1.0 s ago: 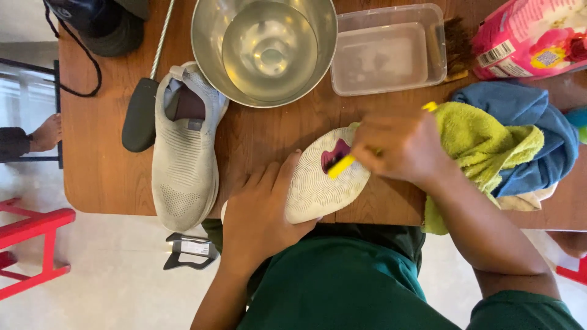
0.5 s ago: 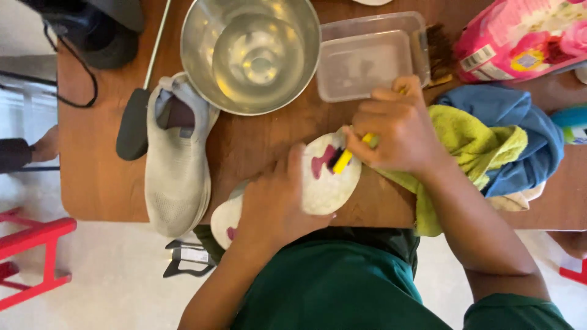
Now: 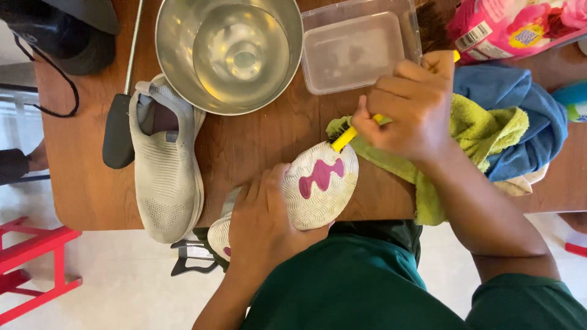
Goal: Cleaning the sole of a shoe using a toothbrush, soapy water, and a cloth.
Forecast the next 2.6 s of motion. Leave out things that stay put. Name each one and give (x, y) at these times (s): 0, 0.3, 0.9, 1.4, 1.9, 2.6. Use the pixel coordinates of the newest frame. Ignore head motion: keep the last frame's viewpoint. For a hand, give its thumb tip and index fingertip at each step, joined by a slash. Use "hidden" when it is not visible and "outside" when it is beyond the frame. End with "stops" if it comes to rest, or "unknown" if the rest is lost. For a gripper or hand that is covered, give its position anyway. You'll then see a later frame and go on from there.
grey sneaker with white and magenta sole: (290, 196) (286, 190) (280, 186) (276, 184) (281, 186) (293, 197)
yellow toothbrush: (390, 107) (384, 109) (363, 143) (364, 128) (343, 162) (297, 121)
left hand: (327, 221)/(284, 168) (324, 218)/(281, 156) (321, 214)/(278, 147) (317, 209)/(274, 144) (329, 216)/(283, 140) (292, 225)/(276, 184)
right hand: (366, 102)/(377, 130) (365, 109)/(367, 128) (344, 138)/(357, 156) (348, 127)/(358, 145) (325, 154)/(345, 169) (316, 121)/(292, 116)

